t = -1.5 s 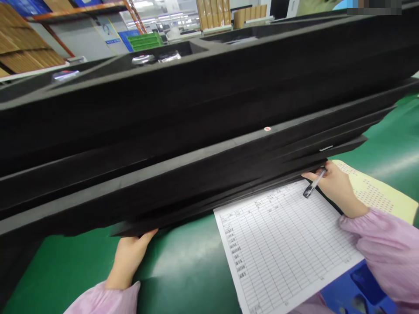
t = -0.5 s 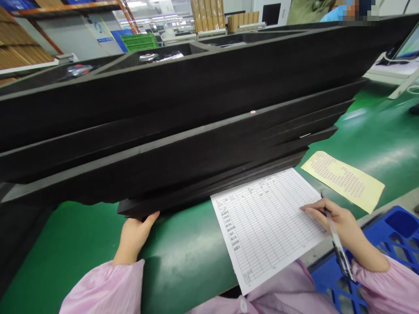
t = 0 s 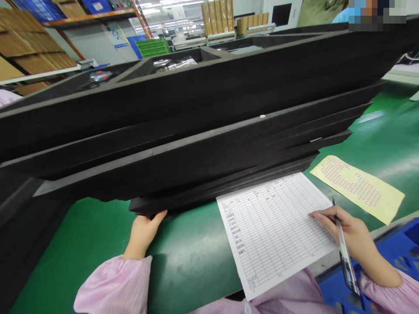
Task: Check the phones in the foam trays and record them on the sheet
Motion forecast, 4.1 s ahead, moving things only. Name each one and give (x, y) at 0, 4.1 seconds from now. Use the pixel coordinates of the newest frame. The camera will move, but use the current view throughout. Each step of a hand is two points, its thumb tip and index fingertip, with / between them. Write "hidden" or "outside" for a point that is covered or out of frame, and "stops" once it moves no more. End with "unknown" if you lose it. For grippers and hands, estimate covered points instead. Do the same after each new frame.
clear pen with black grip: (343, 246) (308, 232)
left hand: (164, 208)/(161, 207) (172, 201)/(161, 192)
right hand: (312, 214)/(313, 218) (299, 210)/(289, 214)

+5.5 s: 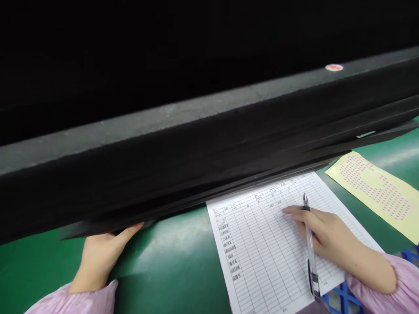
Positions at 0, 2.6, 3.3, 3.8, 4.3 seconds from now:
left hand: (140, 217)/(125, 197) (137, 221)/(133, 213) stops

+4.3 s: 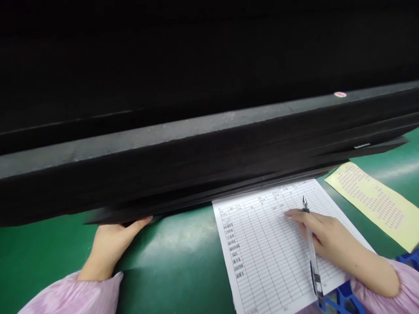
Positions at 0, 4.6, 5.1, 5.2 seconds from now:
right hand: (308, 220)/(288, 217) (308, 227)/(286, 226) stops

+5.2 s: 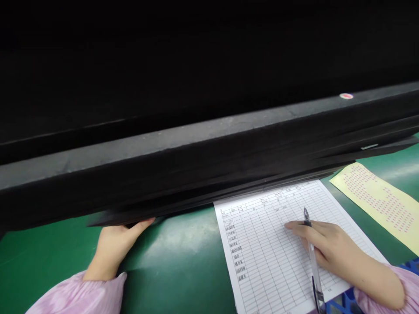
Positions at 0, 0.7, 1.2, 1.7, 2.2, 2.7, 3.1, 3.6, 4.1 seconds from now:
clear pen with black grip: (314, 262) (319, 263) (321, 257) stops
left hand: (151, 216)/(145, 210) (221, 245)/(231, 238) (261, 217)/(276, 215) (261, 215)/(276, 214) (262, 216)/(278, 214) stops

